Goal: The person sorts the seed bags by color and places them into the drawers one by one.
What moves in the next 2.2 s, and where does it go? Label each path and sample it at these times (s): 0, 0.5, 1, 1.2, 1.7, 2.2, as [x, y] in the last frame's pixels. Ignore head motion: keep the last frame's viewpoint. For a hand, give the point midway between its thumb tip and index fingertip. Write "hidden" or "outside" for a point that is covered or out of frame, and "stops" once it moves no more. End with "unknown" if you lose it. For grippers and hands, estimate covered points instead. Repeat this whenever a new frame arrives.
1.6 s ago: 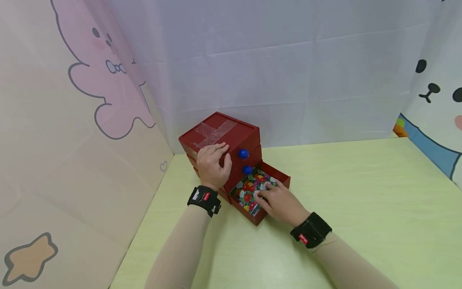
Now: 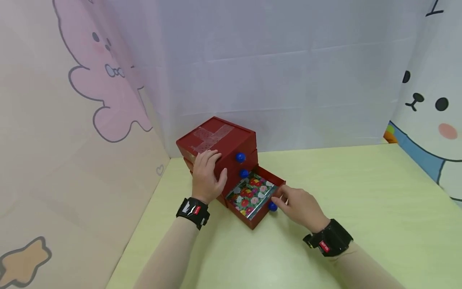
right hand: [274, 201] [274, 207] [272, 208] [271, 208] [271, 207] [265, 204]

